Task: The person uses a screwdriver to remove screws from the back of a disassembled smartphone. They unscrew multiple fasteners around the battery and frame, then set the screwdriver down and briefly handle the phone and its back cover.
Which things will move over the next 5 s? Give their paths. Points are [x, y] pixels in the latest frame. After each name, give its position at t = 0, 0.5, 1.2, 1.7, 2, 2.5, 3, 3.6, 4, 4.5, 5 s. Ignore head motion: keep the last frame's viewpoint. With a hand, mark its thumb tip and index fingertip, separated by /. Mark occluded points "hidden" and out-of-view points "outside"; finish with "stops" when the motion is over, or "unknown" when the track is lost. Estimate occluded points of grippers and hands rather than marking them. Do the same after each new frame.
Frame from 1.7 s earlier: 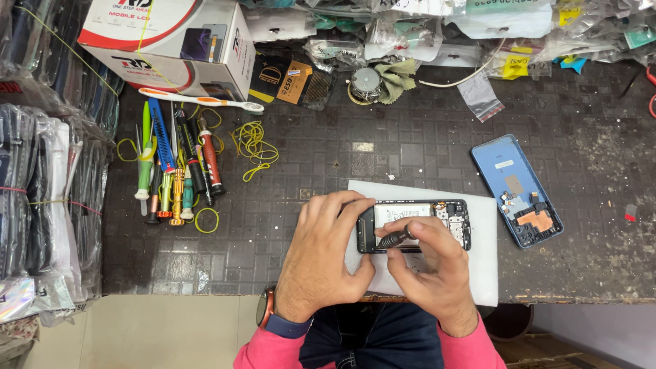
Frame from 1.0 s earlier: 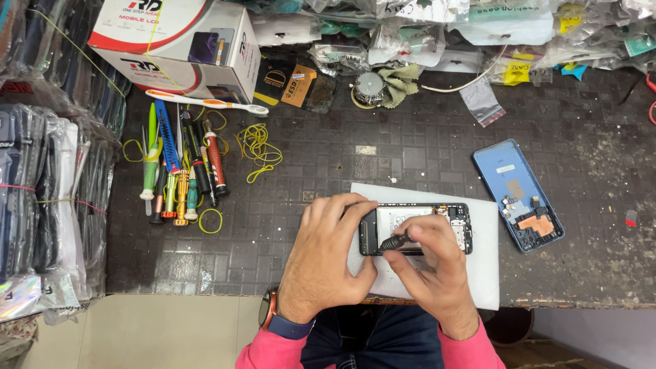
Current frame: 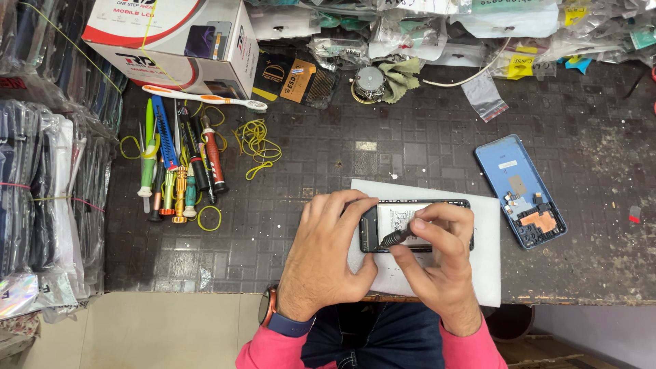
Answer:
dark gray precision screwdriver: [400, 235] [394, 241] [393, 240] [396, 237] [396, 240] [397, 239] [398, 240] [403, 236] [420, 228] [424, 228] [427, 226]
left hand: [369, 258]/[373, 201] [368, 258]/[372, 200] [367, 258]/[372, 200] [368, 259]/[373, 200] [368, 260]/[373, 200] [368, 257]/[372, 200] [367, 257]/[372, 199] [368, 258]/[372, 201] [376, 257]/[378, 239] [374, 251]/[373, 246] [380, 249]/[371, 240]
right hand: [393, 246]/[415, 222] [396, 247]/[407, 231] [397, 247]/[404, 233] [384, 248]/[409, 220] [383, 248]/[408, 222] [389, 250]/[413, 223] [392, 254]/[413, 228] [390, 249]/[420, 216] [405, 243]/[450, 207] [407, 242]/[456, 204] [408, 243]/[459, 204]

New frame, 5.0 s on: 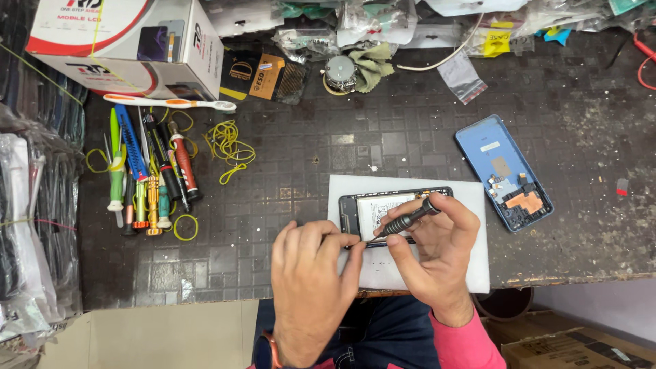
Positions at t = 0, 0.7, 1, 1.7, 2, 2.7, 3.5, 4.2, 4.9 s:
dark gray precision screwdriver: [405, 220] [406, 219] [410, 216] [523, 239] [483, 208] [398, 212] [355, 203] [355, 199] [371, 203]
left hand: [360, 246]/[351, 239] [363, 249]/[350, 242] [362, 245]/[351, 237] [507, 152]/[498, 150] [451, 150]/[441, 140] [386, 168]/[379, 163] [397, 177]/[386, 170] [383, 179]/[382, 171] [387, 181]/[384, 172]
right hand: [389, 238]/[434, 196] [390, 237]/[432, 193] [394, 234]/[439, 189] [496, 232]/[599, 248] [451, 211]/[537, 198] [385, 221]/[421, 202] [358, 218]/[356, 197] [351, 220]/[361, 191] [371, 222]/[385, 195]

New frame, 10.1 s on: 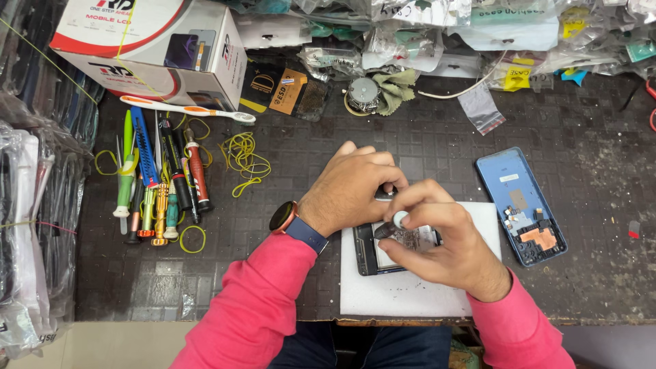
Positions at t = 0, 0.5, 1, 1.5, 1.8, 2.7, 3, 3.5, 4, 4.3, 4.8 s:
dark gray precision screwdriver: [390, 227] [390, 228] [391, 229] [393, 232] [392, 229] [392, 229] [391, 230] [390, 226] [389, 227] [389, 227] [402, 214]
right hand: [385, 243]/[409, 219] [386, 241]/[410, 214] [398, 243]/[416, 220] [385, 252]/[411, 221] [388, 254]/[415, 222] [386, 243]/[413, 216] [384, 254]/[409, 221] [389, 238]/[411, 219] [396, 247]/[413, 227] [396, 239]/[408, 216] [401, 229]/[429, 194]

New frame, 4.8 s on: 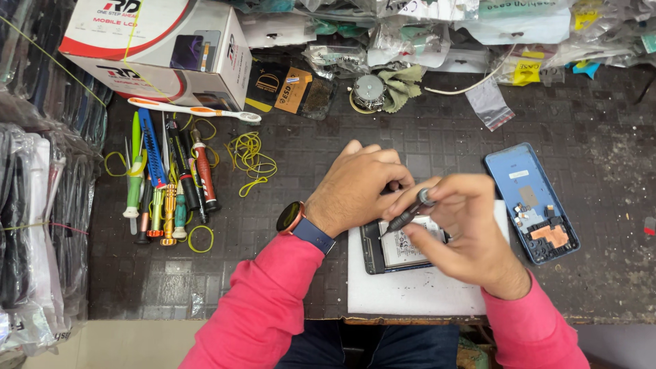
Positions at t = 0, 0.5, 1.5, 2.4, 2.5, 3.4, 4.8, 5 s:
dark gray precision screwdriver: [409, 213] [478, 162] [410, 197] [401, 211] [400, 210] [399, 208] [409, 209] [407, 208]
left hand: [406, 199]/[406, 192] [425, 187]/[420, 184] [400, 190]/[396, 182] [403, 200]/[397, 191] [404, 200]/[398, 190] [403, 198]/[399, 191] stops
right hand: [408, 229]/[436, 193] [468, 169]/[531, 145] [402, 214]/[438, 181] [390, 227]/[424, 201] [390, 222]/[424, 198] [394, 223]/[420, 202] [404, 222]/[434, 199] [403, 221]/[431, 200]

